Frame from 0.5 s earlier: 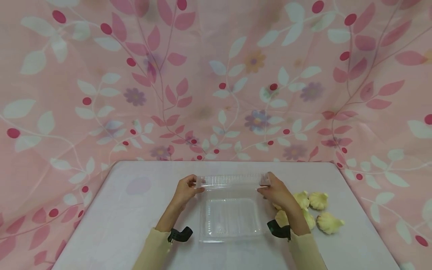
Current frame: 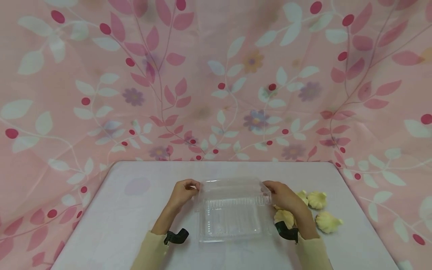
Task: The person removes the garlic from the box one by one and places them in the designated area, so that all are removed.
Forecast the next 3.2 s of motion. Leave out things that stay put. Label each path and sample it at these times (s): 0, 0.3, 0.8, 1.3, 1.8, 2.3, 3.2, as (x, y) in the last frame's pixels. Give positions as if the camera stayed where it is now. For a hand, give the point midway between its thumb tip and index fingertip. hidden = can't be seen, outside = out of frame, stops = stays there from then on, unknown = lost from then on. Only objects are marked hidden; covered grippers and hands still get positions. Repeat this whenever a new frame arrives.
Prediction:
left hand: (197, 190) (196, 192) (198, 203) (198, 209) (197, 221) (198, 227) (197, 227)
right hand: (261, 191) (262, 193) (261, 200) (265, 207) (268, 224) stops

